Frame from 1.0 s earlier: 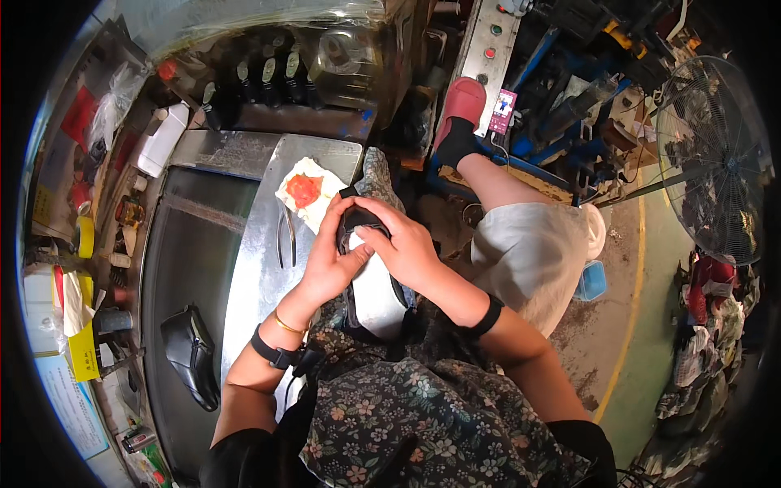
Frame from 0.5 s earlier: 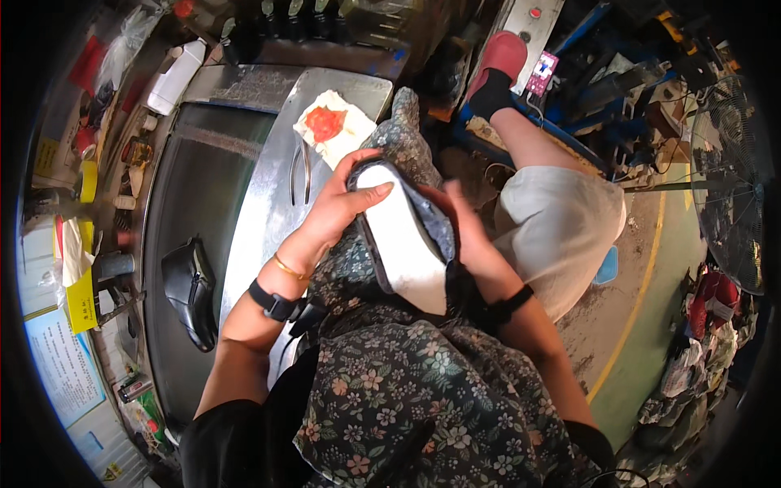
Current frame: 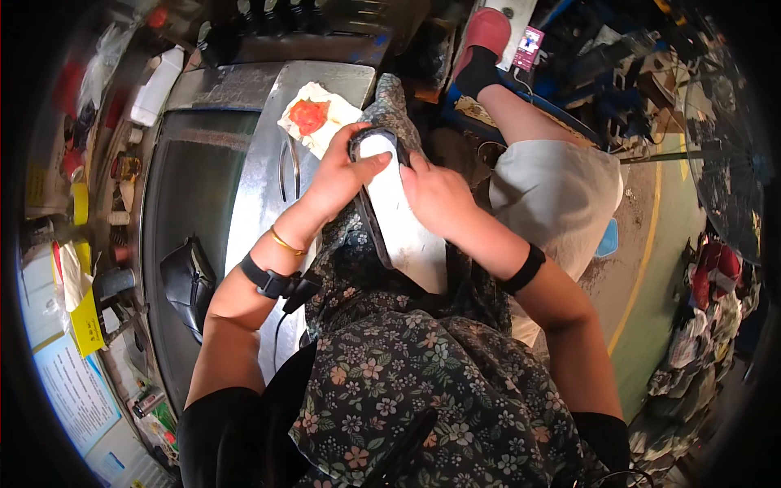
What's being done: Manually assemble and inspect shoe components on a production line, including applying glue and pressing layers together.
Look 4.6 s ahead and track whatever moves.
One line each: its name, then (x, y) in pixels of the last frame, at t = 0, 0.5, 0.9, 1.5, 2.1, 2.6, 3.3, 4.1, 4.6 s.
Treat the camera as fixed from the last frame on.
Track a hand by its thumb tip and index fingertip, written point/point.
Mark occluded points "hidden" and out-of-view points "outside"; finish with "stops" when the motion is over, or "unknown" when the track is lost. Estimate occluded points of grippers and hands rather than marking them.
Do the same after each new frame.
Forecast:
black leather shoe on last with white insole: (403, 220) (384, 205) (369, 206) (365, 211) (367, 212) (366, 204) (377, 217) (297, 249) (213, 52)
left hand: (387, 156)/(378, 130) (337, 142)/(347, 138) (341, 194)/(336, 170) (335, 252)/(325, 211) (354, 175)/(335, 172) (314, 175)/(346, 165) (381, 147)/(390, 124) (291, 203)/(287, 189) (211, 43)/(194, 35)
right hand: (404, 179)/(422, 162) (396, 186)/(402, 169) (384, 193)/(399, 166) (379, 211)/(391, 175) (368, 207)/(396, 169) (373, 211)/(396, 164) (391, 126)/(379, 123) (404, 302)/(372, 270) (614, 198)/(613, 188)

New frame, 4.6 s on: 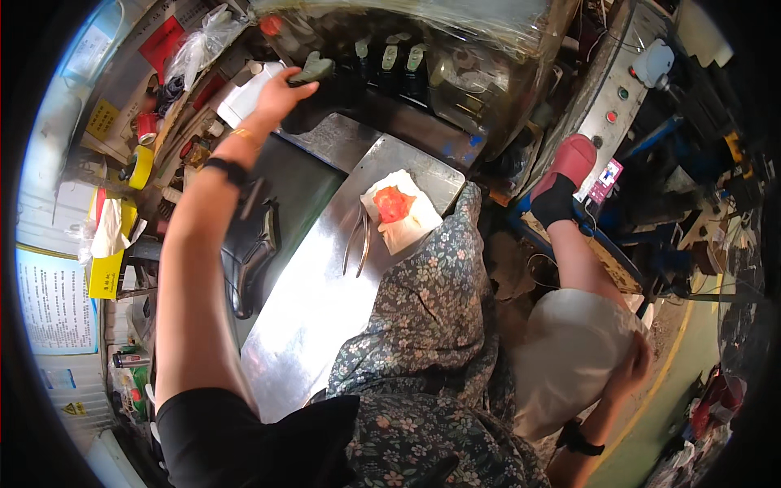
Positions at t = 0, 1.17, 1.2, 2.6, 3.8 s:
black leather shoe on last with white insole: (250, 254) (252, 250) (257, 258) (429, 330) (432, 318)
left hand: (312, 86)/(296, 67) (241, 314)/(261, 302) (252, 324)/(274, 310) (438, 287)/(440, 250) (412, 312)/(395, 292)
right hand: (636, 345)/(638, 336) (563, 336)/(579, 298) (533, 333)/(556, 279) (470, 294)/(432, 294) (437, 319)/(469, 287)

